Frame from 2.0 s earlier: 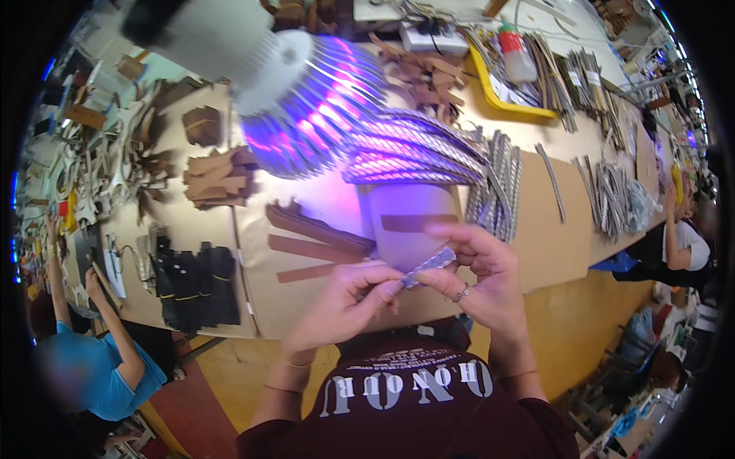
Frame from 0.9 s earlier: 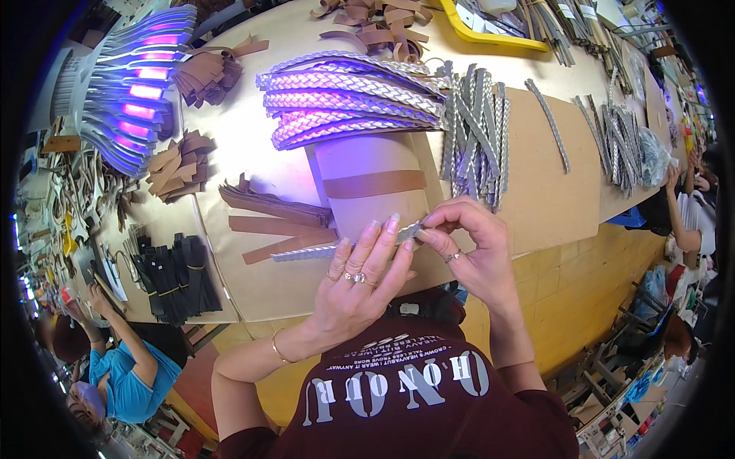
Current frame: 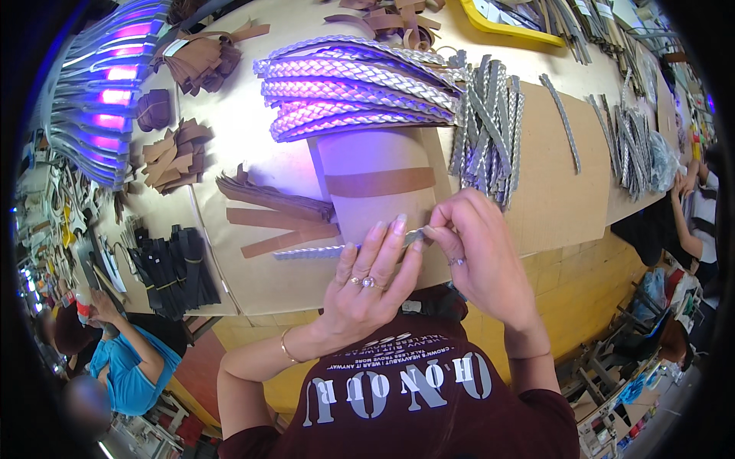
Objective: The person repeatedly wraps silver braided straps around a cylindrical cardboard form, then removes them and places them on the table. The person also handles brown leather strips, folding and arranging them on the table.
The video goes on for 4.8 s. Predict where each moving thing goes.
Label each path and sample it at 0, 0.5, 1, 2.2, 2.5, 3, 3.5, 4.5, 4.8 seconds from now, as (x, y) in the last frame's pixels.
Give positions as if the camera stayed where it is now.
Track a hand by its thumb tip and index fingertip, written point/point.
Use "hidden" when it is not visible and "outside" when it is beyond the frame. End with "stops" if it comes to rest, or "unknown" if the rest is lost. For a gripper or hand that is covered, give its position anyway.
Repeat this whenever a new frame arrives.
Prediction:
silver braided strap: (354, 246) (359, 244) (358, 246) (384, 223) (379, 206) (355, 221) (359, 228) stops
left hand: (401, 263)/(410, 246) (403, 263)/(413, 243) (409, 263)/(415, 245) (440, 256)/(439, 217) (438, 253)/(440, 214) (423, 263)/(427, 232) (417, 266)/(420, 243) (413, 265)/(417, 241) (423, 273)/(413, 239)
right hand: (433, 229)/(439, 223) (452, 254)/(462, 230) (427, 239)/(447, 215) (458, 206)/(476, 205) (449, 211)/(470, 201) (442, 239)/(450, 241) (435, 232)/(441, 233) (436, 245)/(448, 243) (436, 242)/(446, 237)

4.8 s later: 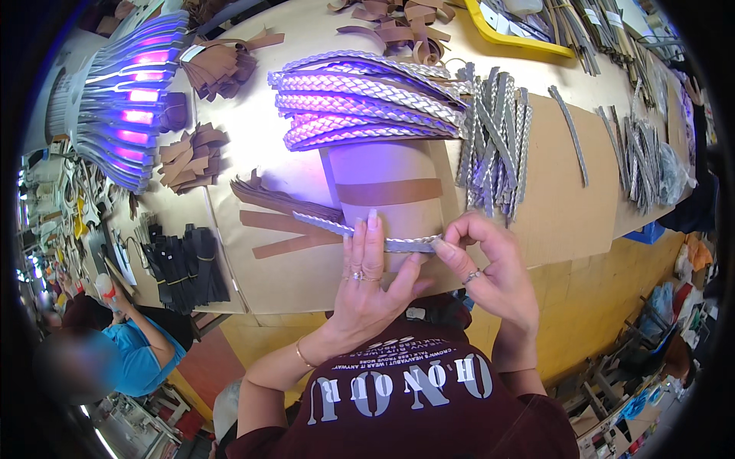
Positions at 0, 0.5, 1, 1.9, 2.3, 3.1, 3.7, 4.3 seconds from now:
silver braided strap: (365, 235) (364, 233) (359, 232) (366, 227) (400, 199) (397, 186) (440, 232) (386, 186)
left hand: (426, 277)/(417, 243) (430, 277)/(412, 245) (425, 276)/(406, 235) (407, 255)/(403, 230) (408, 257)/(381, 232) (341, 183)/(339, 149) (416, 236)/(440, 208) (402, 239)/(367, 196)
right hand: (438, 247)/(448, 243) (436, 240)/(443, 239) (430, 235)/(438, 235) (437, 246)/(439, 234) (458, 248)/(467, 240) (509, 218)/(513, 186) (479, 238)/(487, 199) (383, 182)/(396, 152)

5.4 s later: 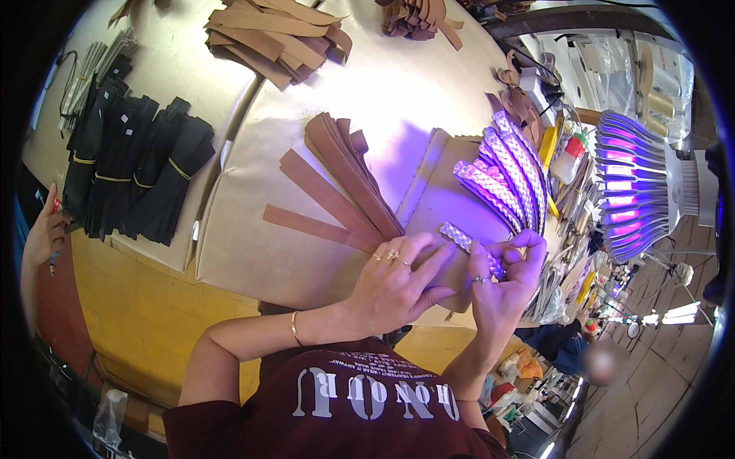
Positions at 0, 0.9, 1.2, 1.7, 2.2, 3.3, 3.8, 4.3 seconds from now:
silver braided strap: (473, 248) (478, 251) (475, 252) (475, 255) (459, 247) (427, 233) (440, 232) (514, 237)
brown leather strip: (469, 249) (469, 249) (469, 249) (469, 249) (469, 249) (469, 249) (465, 253) (540, 262)
left hand: (448, 292)/(448, 244) (442, 287)/(447, 245) (441, 285)/(449, 242) (428, 276)/(443, 235) (415, 268)/(430, 230) (382, 258)/(401, 217) (408, 261)/(428, 227) (460, 271)/(483, 230)
right hand: (475, 244)/(507, 240) (472, 240)/(501, 234) (469, 245)/(499, 236) (488, 262)/(495, 263) (472, 253)/(473, 261) (455, 236)/(440, 239) (454, 245)/(450, 244) (535, 265)/(536, 257)

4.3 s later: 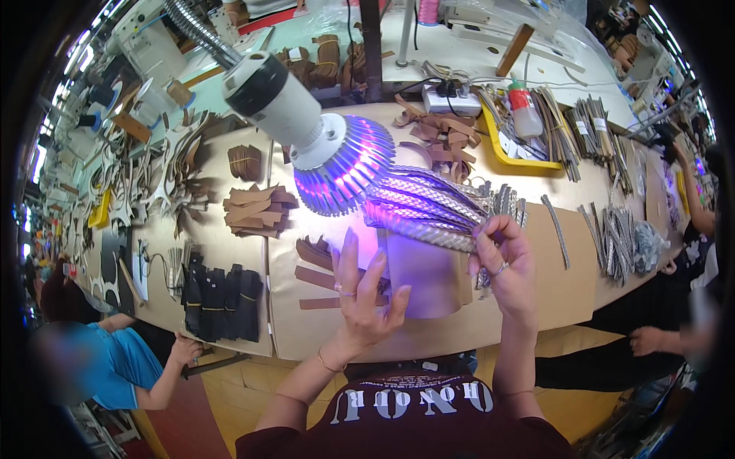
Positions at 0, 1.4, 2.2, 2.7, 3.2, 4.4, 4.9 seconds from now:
brown leather strip: (325, 303) (325, 303) (345, 346) (443, 281) stops
silver braided strap: hidden hidden hidden hidden (496, 236) (457, 272) (548, 216)
left hand: (407, 285)/(380, 250) (370, 238)/(358, 219) (322, 336)/(320, 334) (393, 278)/(383, 265) (371, 287)/(361, 272) (431, 246)/(436, 221) (454, 289)/(454, 246)
right hand: (478, 240)/(482, 233) (530, 239)/(531, 237) (349, 356)/(334, 326) (479, 272)/(482, 255) (501, 256)/(512, 249) (505, 317)/(484, 315) (549, 275)/(547, 269)

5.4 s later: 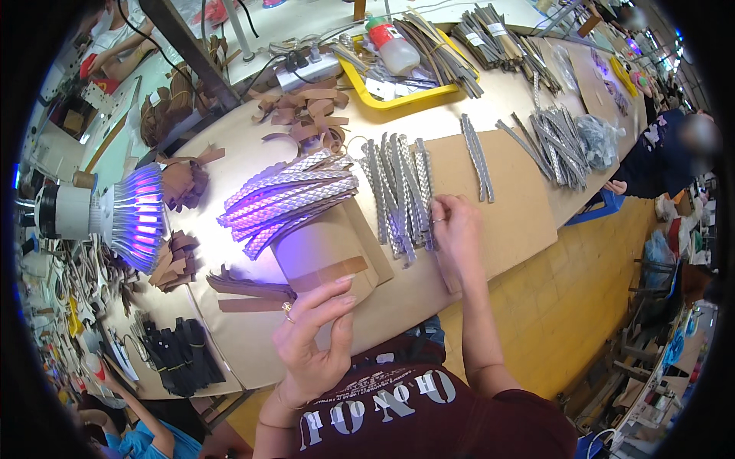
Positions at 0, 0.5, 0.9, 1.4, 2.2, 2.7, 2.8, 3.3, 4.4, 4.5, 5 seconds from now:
silver braided strap: hidden (469, 189) (437, 205) (493, 224) (499, 242) (418, 273) (379, 263) (296, 245) (316, 281) (318, 280) (323, 275)
silver braided strap: hidden (462, 183) (420, 210) (429, 232) (444, 197) stops
left hand: (346, 309)/(346, 296) (363, 292)/(369, 272) (438, 237)/(419, 203) (434, 206)/(447, 202) (451, 276)/(457, 254) (338, 287)/(323, 251) (308, 289)/(266, 241) (251, 278)/(232, 251) (344, 315)/(310, 289) (353, 315)/(316, 286) (359, 310)/(324, 281)
right hand: (437, 204)/(441, 197) (477, 193)/(471, 192) (447, 235)/(447, 204) (492, 257)/(489, 234) (492, 244)/(492, 235) (440, 264)/(441, 238) (402, 252)/(403, 225) (310, 233)/(312, 203) (322, 276)/(303, 250) (321, 279)/(307, 253) (323, 274)/(318, 249)

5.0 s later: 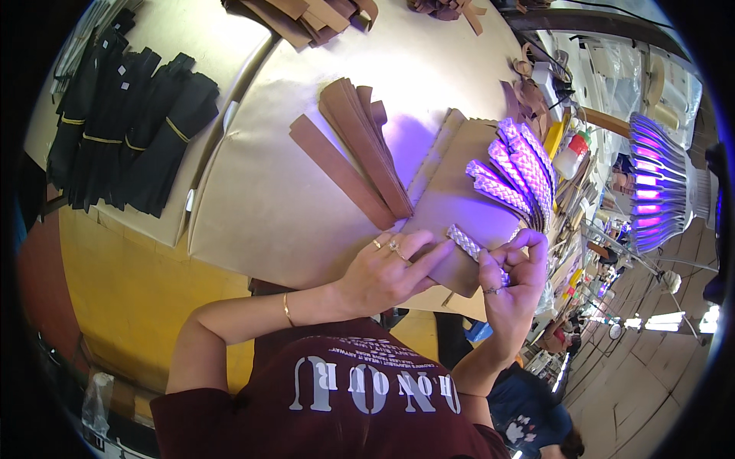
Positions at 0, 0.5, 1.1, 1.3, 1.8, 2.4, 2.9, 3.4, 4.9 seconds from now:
brown leather strip: (465, 246) (465, 246) (465, 246) (465, 246) (465, 246) (465, 246) (465, 246) (453, 259) (501, 224)
silver braided strap: (478, 252) (477, 252) (479, 257) (485, 262) (482, 258) (462, 252) (444, 250) (440, 252) (497, 215)
left hand: (430, 281)/(447, 242) (431, 280)/(449, 241) (426, 280)/(455, 236) (418, 273)/(450, 231) (404, 260)/(430, 219) (387, 252)/(412, 206) (375, 247)/(403, 205) (371, 257)/(394, 209) (424, 300)/(458, 250)
right hand: (482, 254)/(508, 242) (483, 250)/(511, 243) (480, 256)/(504, 252) (495, 272)/(501, 276) (482, 259)/(484, 264) (475, 252)/(459, 255) (452, 243)/(439, 256) (450, 241)/(439, 254) (485, 258)/(489, 261)

